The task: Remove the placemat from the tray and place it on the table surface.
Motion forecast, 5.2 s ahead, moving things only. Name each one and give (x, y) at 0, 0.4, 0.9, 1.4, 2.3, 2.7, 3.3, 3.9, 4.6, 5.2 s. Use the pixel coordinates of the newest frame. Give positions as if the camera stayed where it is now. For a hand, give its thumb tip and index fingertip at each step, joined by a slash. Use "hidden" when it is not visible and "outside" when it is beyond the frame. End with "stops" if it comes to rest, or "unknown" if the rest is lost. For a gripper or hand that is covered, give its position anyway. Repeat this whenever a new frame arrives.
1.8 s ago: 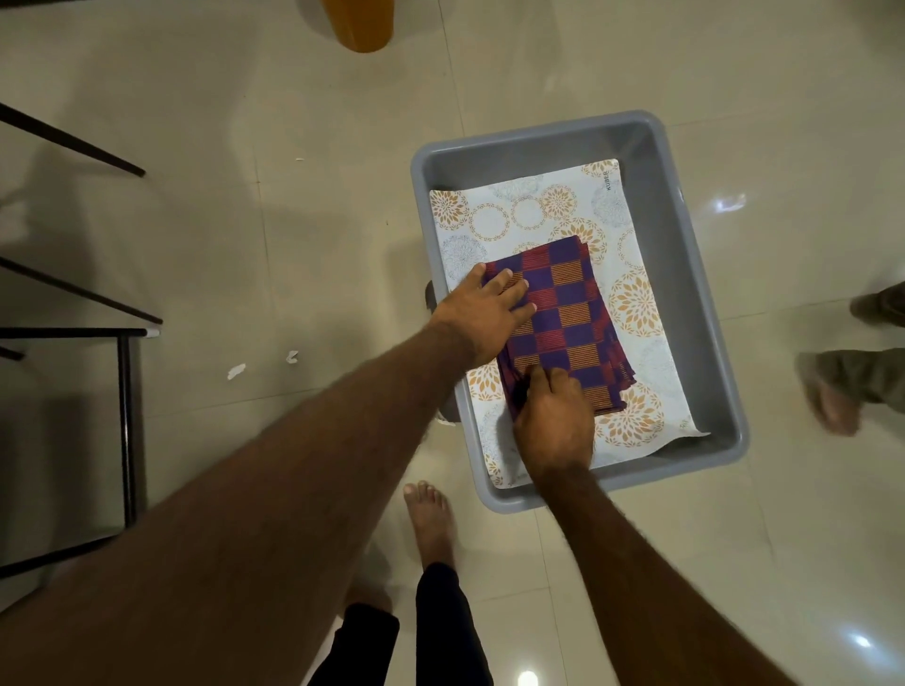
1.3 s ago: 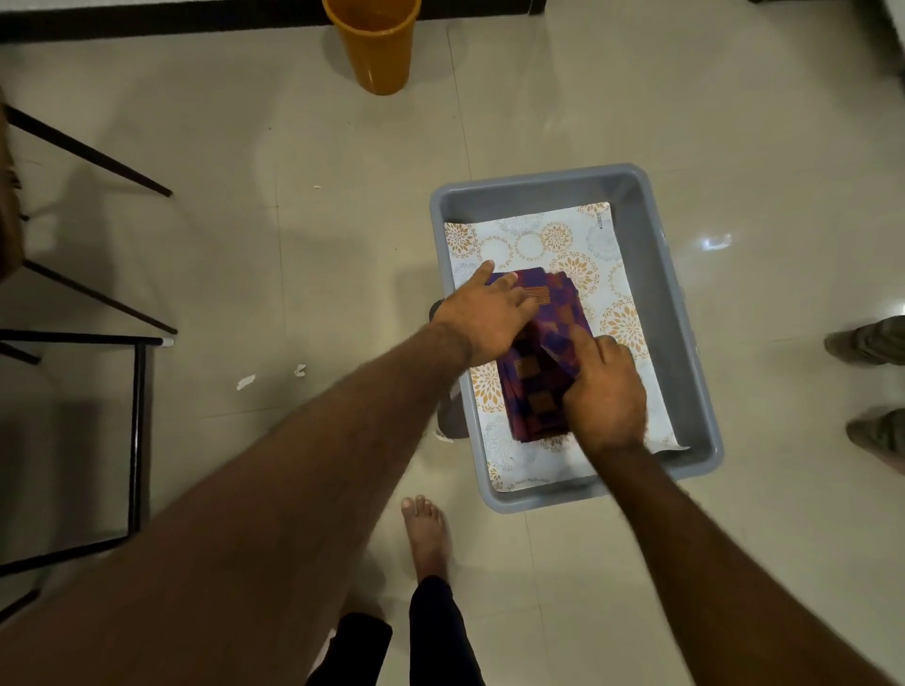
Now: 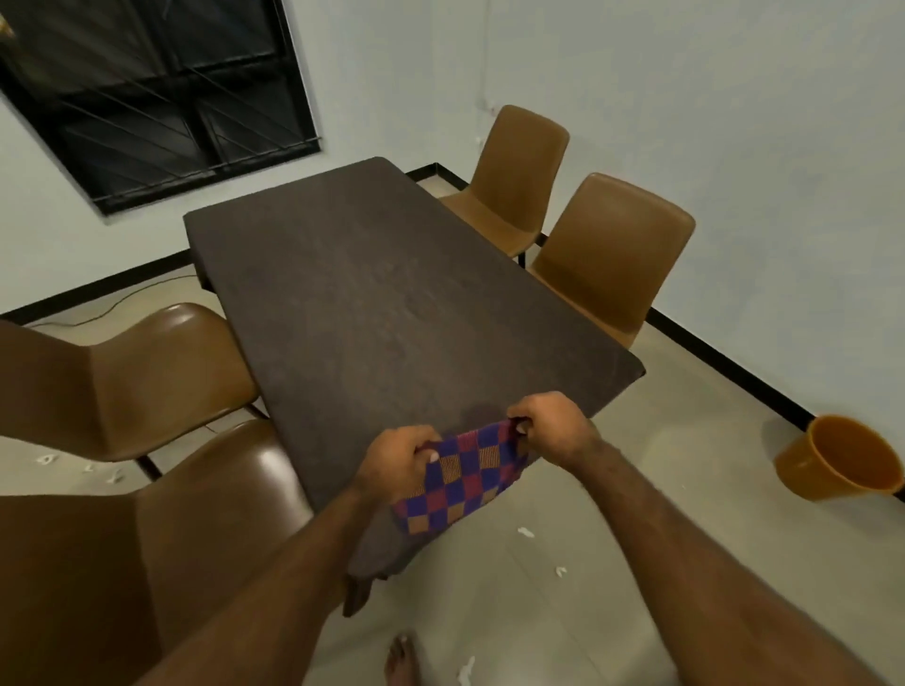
purple and orange checkered placemat: (460, 477) (422, 438) (410, 425) (405, 428) (381, 414) (382, 420) (409, 421) (403, 418) (404, 415) (410, 399)
left hand: (429, 453)/(434, 456) (387, 429)/(394, 415) (432, 442)/(430, 427) (446, 450)/(444, 430) (331, 385)/(335, 391) (322, 412)/(320, 405) (377, 497)/(380, 491) (358, 477)/(353, 475) (368, 487)/(373, 486) (310, 396)/(317, 394)
right hand: (523, 435)/(511, 433) (471, 398)/(457, 376) (468, 423)/(477, 403) (471, 419)/(493, 399) (441, 429)/(469, 398) (455, 413)/(472, 385) (445, 349)/(436, 325) (448, 367)/(444, 342) (484, 420)/(472, 415) (449, 307)/(446, 293)

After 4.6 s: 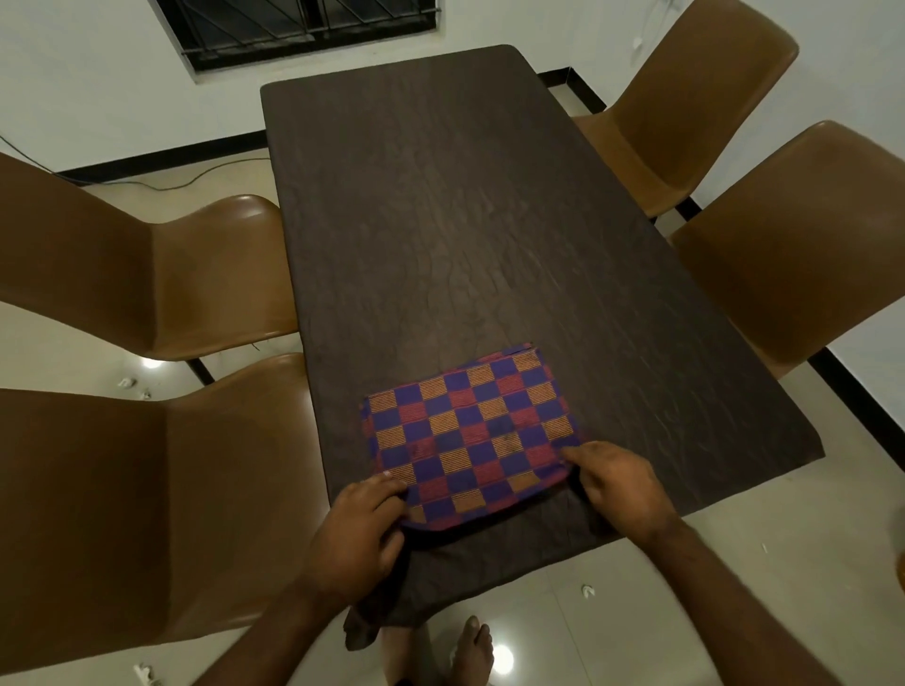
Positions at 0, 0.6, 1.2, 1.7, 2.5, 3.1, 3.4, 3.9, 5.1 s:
purple and orange checkered placemat: (470, 438) (487, 442) (456, 434) (459, 433) (457, 434) (398, 162) (368, 89) (405, 307) (433, 384)
left hand: (403, 521)/(410, 515) (352, 391)/(362, 387) (415, 483)/(410, 458) (439, 524)/(437, 496) (394, 419)/(398, 417) outside/(268, 1) (249, 37)/(259, 33) (381, 435)/(384, 417) (398, 538)/(404, 508)
right hand: (575, 471)/(559, 455) (575, 308)/(575, 283) (515, 466)/(507, 428) (509, 499)/(497, 467) (522, 408)/(516, 398) outside (503, 40)/(488, 36) (514, 387)/(502, 373) (553, 504)/(551, 474)

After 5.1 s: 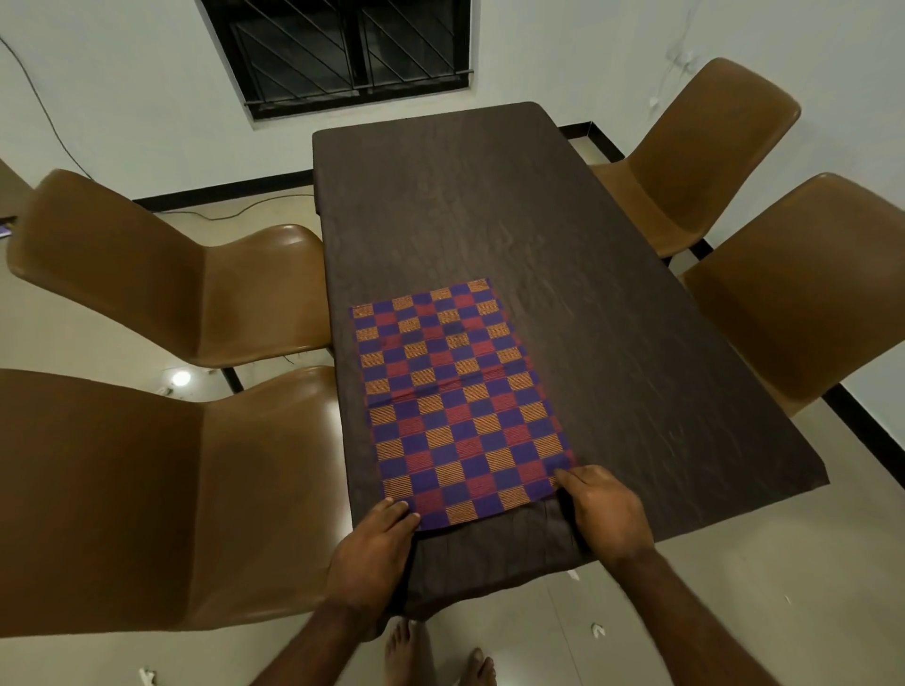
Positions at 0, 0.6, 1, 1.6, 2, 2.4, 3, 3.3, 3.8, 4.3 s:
left hand: (410, 532)/(417, 506) (414, 584)/(420, 541) (439, 521)/(435, 513) (677, 510)/(664, 438) outside outside outside outside outside outside/(870, 661)
right hand: (558, 510)/(557, 481) (567, 527)/(565, 494) (551, 503)/(549, 467) (748, 574)/(787, 534) outside outside outside outside outside outside

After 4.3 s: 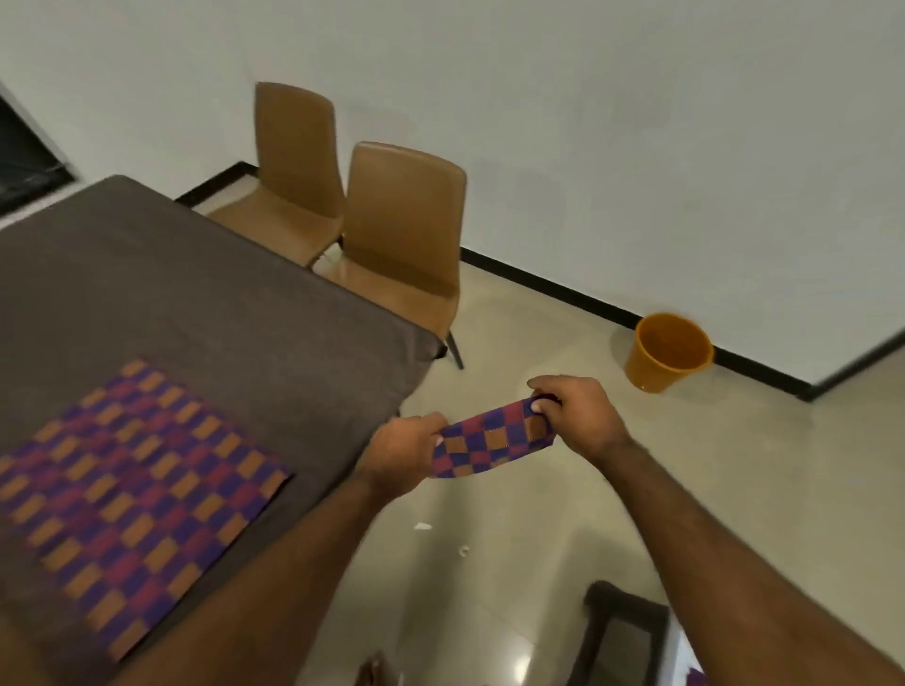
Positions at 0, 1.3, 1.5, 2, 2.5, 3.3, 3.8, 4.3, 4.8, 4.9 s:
purple and orange checkered placemat: (489, 438) (313, 382) (308, 378) (307, 378) (309, 378) (304, 381) (276, 358) (264, 364) stops
left hand: (449, 440)/(438, 443) (295, 400)/(294, 382) (302, 397)/(295, 384) (290, 435)/(293, 395) (274, 431)/(288, 408) (277, 439)/(291, 421) (200, 367)/(209, 365) (232, 382)/(206, 365) (269, 398)/(225, 411) (257, 406)/(228, 419)
right hand: (540, 397)/(531, 383) (346, 357)/(349, 335) (342, 353)/(339, 327) (344, 337)/(354, 324) (348, 332)/(356, 311) (335, 344)/(339, 339) (339, 288)/(336, 292) (323, 349)/(330, 323) (310, 340)/(322, 310) (309, 343)/(319, 312)

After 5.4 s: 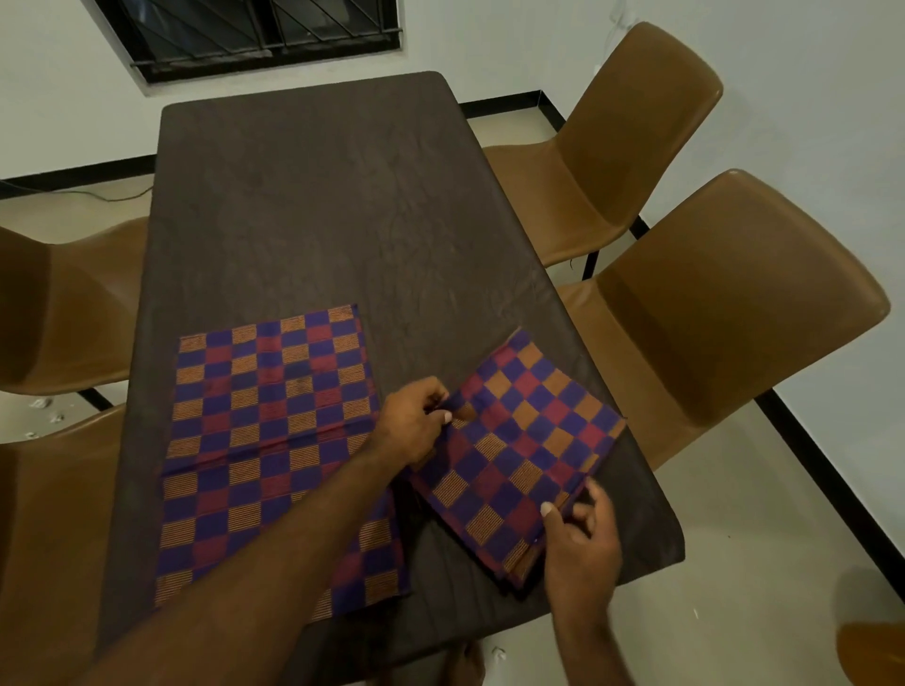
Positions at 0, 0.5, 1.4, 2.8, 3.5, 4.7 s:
purple and orange checkered placemat: (516, 453) (525, 482) (504, 474) (513, 479) (525, 463) (440, 156)
left hand: (445, 414)/(446, 410) (467, 420)/(467, 403) (181, 355)/(175, 351) (438, 483)/(430, 480) (507, 543)/(497, 544) (326, 17)/(316, 20)
right hand: (549, 504)/(584, 480) (504, 558)/(551, 540) (364, 533)/(400, 479) (513, 561)/(502, 513) (575, 557)/(548, 514) (564, 6)/(543, 10)

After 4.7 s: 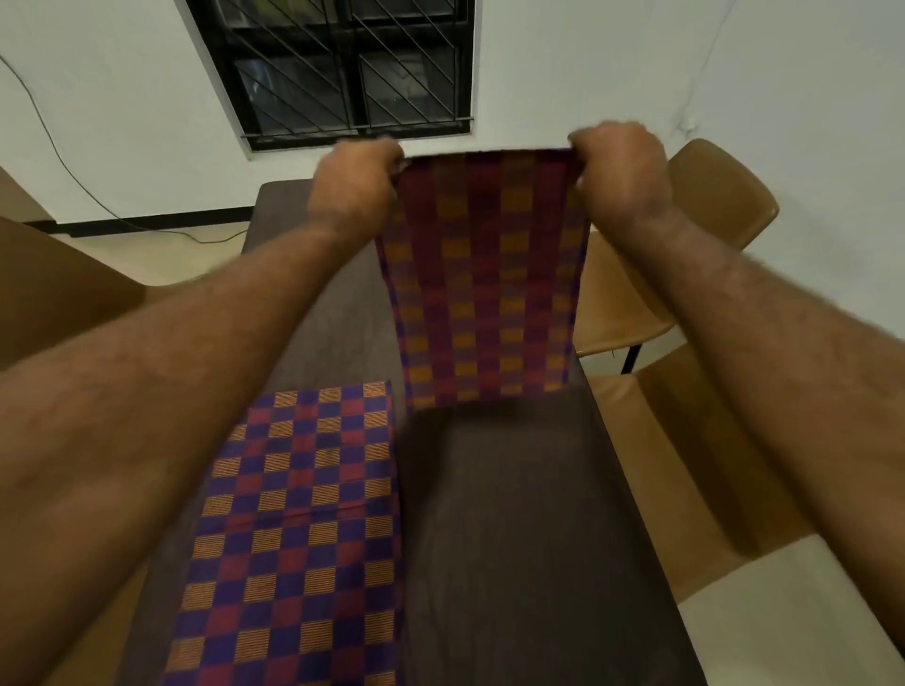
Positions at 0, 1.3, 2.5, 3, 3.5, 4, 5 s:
purple and orange checkered placemat: (488, 280) (504, 460) (500, 461) (481, 417) stops
left hand: (404, 170)/(396, 169) (470, 637)/(481, 586) (499, 649)/(489, 639) outside/(723, 628) outside outside outside
right hand: (612, 175)/(593, 174) (650, 660)/(625, 589) (644, 675)/(630, 614) outside outside outside outside

